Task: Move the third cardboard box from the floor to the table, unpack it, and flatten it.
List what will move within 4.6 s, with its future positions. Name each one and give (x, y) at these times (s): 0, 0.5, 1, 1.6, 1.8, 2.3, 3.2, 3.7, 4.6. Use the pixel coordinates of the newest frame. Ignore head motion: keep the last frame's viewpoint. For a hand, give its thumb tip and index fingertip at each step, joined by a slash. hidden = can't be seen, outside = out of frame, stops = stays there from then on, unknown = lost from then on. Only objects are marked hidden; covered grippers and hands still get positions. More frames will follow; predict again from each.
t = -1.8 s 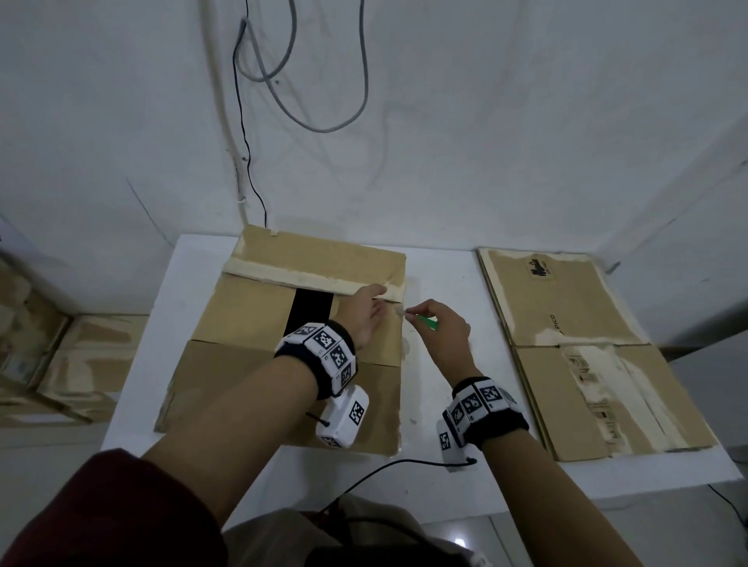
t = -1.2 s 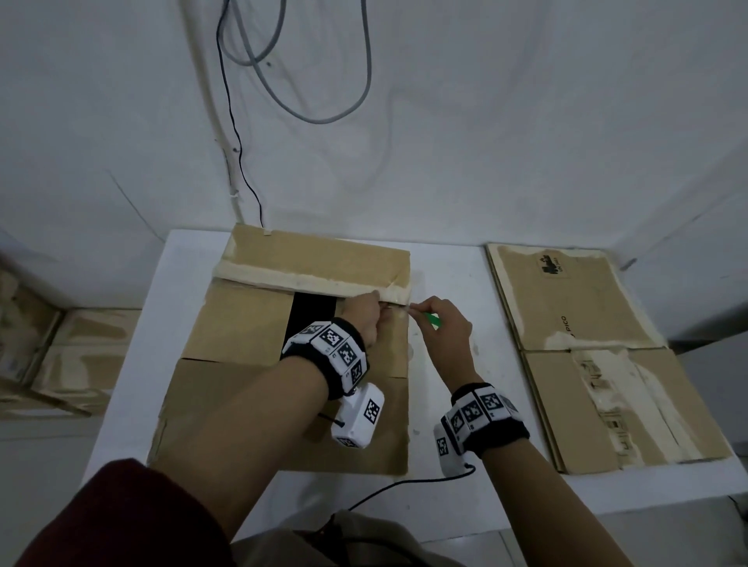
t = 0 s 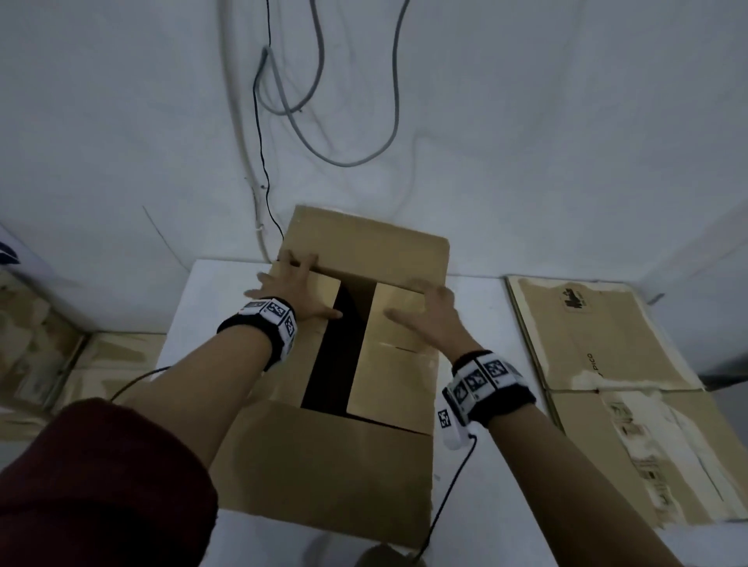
brown cardboard box with shipping label: (339, 368) (350, 368) (343, 377) (339, 379) (342, 385) (315, 389) (329, 389) (319, 389) (313, 366)
left hand: (342, 315)/(315, 256) (324, 285)/(292, 266) (198, 315)/(178, 285) (255, 380)/(257, 334) (243, 379)/(245, 332) (127, 332)/(101, 327) (349, 368)/(320, 313) (325, 371)/(258, 321) (283, 352)/(285, 350)
right hand: (385, 311)/(415, 279) (394, 302)/(416, 268) (476, 363)/(471, 343) (418, 388)/(440, 347) (397, 471)/(404, 426) (345, 418)/(398, 440) (391, 351)/(400, 377) (360, 394)/(383, 373) (329, 368)/(377, 297)

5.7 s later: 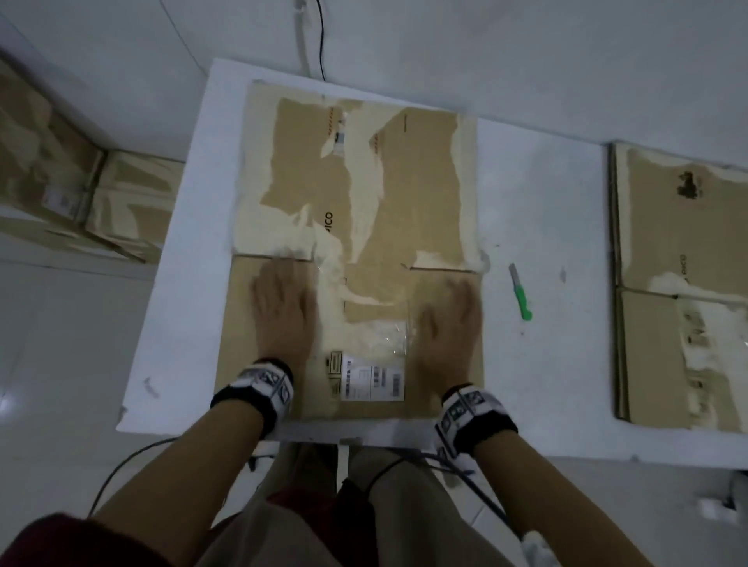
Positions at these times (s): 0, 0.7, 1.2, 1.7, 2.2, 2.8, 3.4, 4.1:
brown cardboard box with shipping label: (354, 260) (353, 257) (356, 249) (358, 246) (358, 249) (358, 254) (355, 294) (589, 290)
left hand: (309, 290)/(285, 258) (335, 335)/(325, 297) (337, 210)/(324, 180) (345, 156)/(334, 132) (338, 144)/(328, 115) (302, 242)/(278, 212) (260, 261)/(228, 254) (475, 212)/(465, 203)
right hand: (429, 306)/(455, 281) (384, 348)/(391, 312) (378, 213)/(392, 185) (386, 164)/(402, 141) (399, 158)/(409, 127) (432, 248)/(447, 223) (466, 281)/(478, 280) (741, 292)/(740, 287)

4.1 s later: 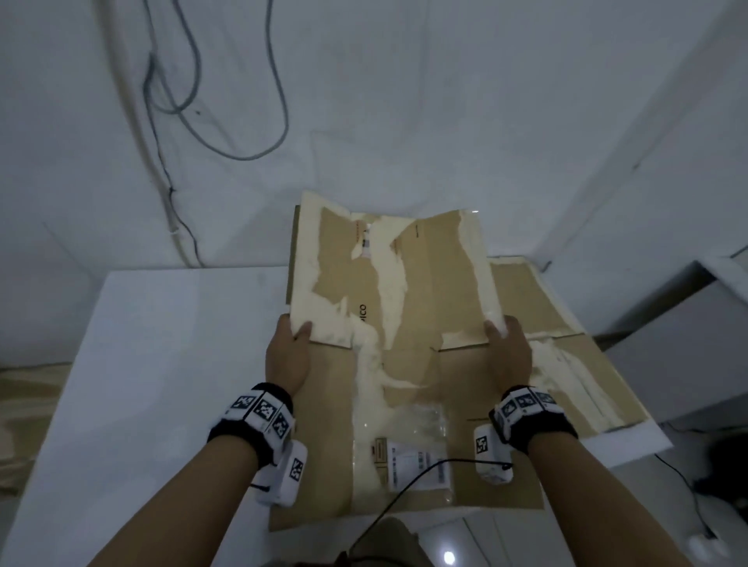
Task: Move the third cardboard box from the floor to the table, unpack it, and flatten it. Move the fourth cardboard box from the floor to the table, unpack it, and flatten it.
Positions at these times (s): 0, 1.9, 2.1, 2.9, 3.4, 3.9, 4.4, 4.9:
brown cardboard box with shipping label: (395, 351) (510, 340) stops
taped cardboard box with white label: (29, 415) (29, 415) (29, 415) (29, 415) (29, 415) (29, 415) (29, 415) (42, 406)

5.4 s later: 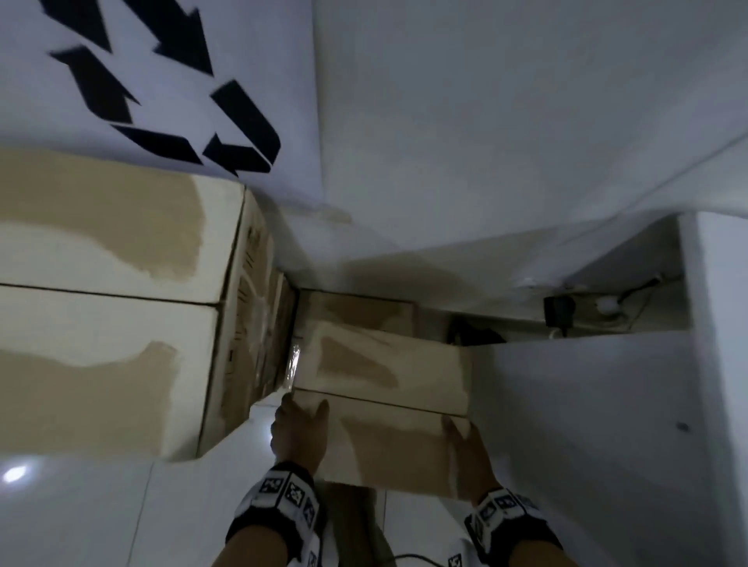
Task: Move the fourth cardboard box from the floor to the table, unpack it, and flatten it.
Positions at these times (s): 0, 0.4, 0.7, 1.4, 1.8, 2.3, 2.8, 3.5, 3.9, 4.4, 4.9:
taped cardboard box with white label: (382, 407) (392, 553) outside hidden hidden outside outside outside outside outside outside
left hand: (324, 400)/(292, 395) outside/(232, 558) unknown
right hand: (442, 416)/(458, 406) outside/(548, 540) outside unknown

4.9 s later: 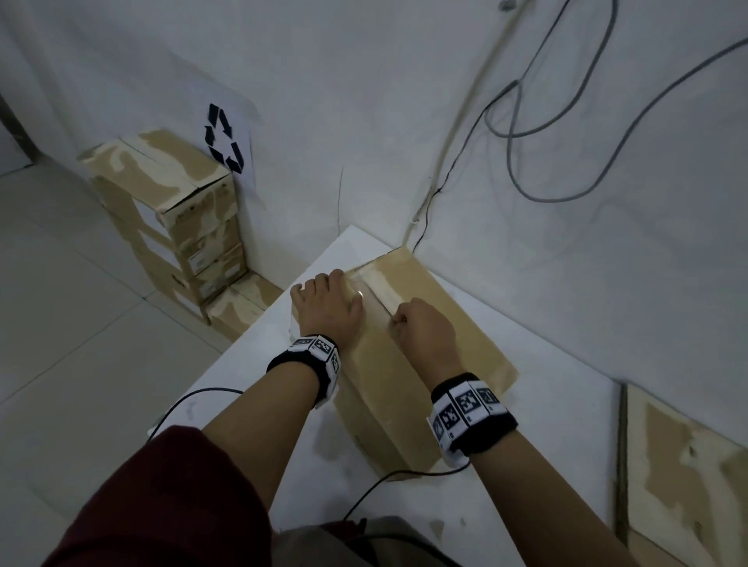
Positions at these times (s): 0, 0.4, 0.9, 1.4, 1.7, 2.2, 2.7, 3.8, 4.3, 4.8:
green utility knife: (395, 317) (454, 391) (487, 428) (493, 428) (495, 431) (498, 436) (489, 440) (499, 464) (471, 412) (467, 411)
taped cardboard box with white label: (397, 357) (403, 356) (396, 358) (398, 358) (400, 358) (397, 354) (397, 353) (390, 360) (377, 340) (376, 344)
left hand: (356, 294)/(337, 282) (354, 296)/(335, 284) (399, 329)/(404, 309) (462, 411)/(457, 401) (477, 414)/(457, 403) (471, 403)/(457, 399) (472, 401)/(458, 398) (440, 403)/(437, 396) (398, 382)/(413, 375) (440, 347)/(421, 345)
right hand: (403, 320)/(398, 324) (460, 390)/(450, 391) (491, 425)/(479, 425) (490, 428)/(479, 422) (488, 427)/(481, 423) (479, 424)/(478, 426) (479, 428)/(476, 430) (482, 438)/(482, 429) (464, 398)/(460, 396) (458, 394)/(456, 397)

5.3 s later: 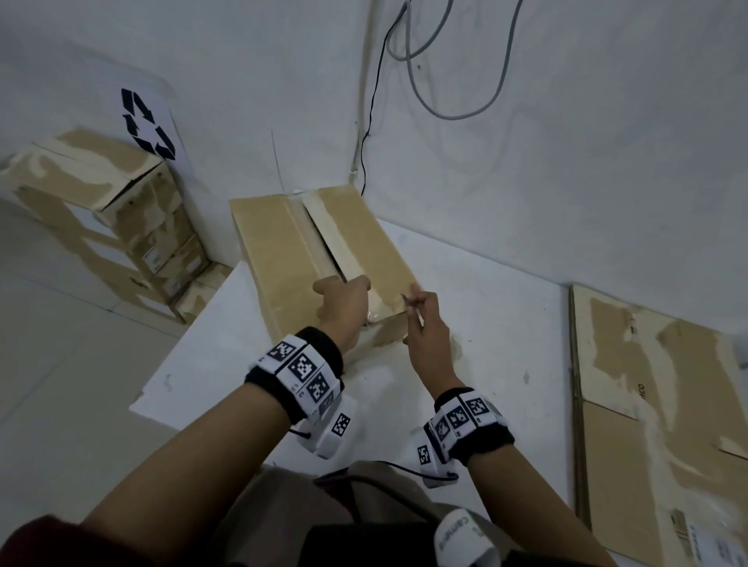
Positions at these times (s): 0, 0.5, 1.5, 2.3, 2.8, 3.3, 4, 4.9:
green utility knife: (415, 312) (399, 343) (396, 341) (446, 323) (479, 304) (461, 325) (449, 286) (444, 321)
taped cardboard box with white label: (325, 269) (327, 267) (327, 268) (330, 264) (359, 296) (339, 303) (339, 304) (359, 257)
left hand: (366, 286)/(340, 286) (376, 288)/(373, 294) (370, 297)/(372, 286) (383, 280)/(363, 282) (310, 287)/(326, 277) (410, 343)/(384, 297) (415, 352)/(401, 296) (394, 300)/(400, 262)
right hand: (410, 304)/(410, 304) (386, 332)/(380, 327) (385, 332)/(381, 335) (441, 315)/(440, 308) (476, 299)/(473, 290) (460, 322)/(459, 321) (440, 294)/(431, 301) (450, 329)/(443, 321)

